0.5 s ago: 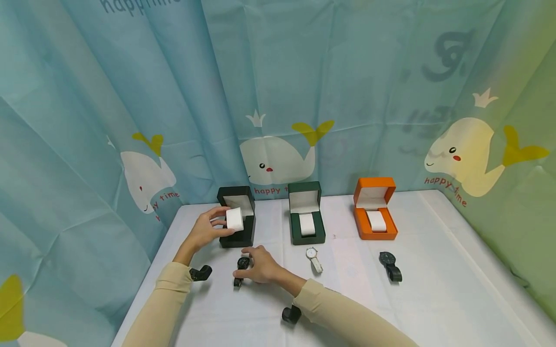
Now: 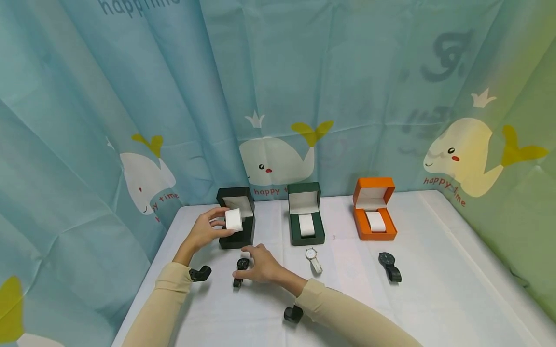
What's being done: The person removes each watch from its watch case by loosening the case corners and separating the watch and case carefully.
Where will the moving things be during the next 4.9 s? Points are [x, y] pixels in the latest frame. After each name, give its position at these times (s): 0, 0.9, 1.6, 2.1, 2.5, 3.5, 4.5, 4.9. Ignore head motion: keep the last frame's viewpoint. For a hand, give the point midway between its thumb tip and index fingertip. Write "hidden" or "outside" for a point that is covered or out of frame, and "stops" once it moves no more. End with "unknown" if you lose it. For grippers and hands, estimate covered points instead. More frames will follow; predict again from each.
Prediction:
right hand: [237, 263] [242, 255] [248, 245] [251, 241] [252, 240] [255, 238] stops

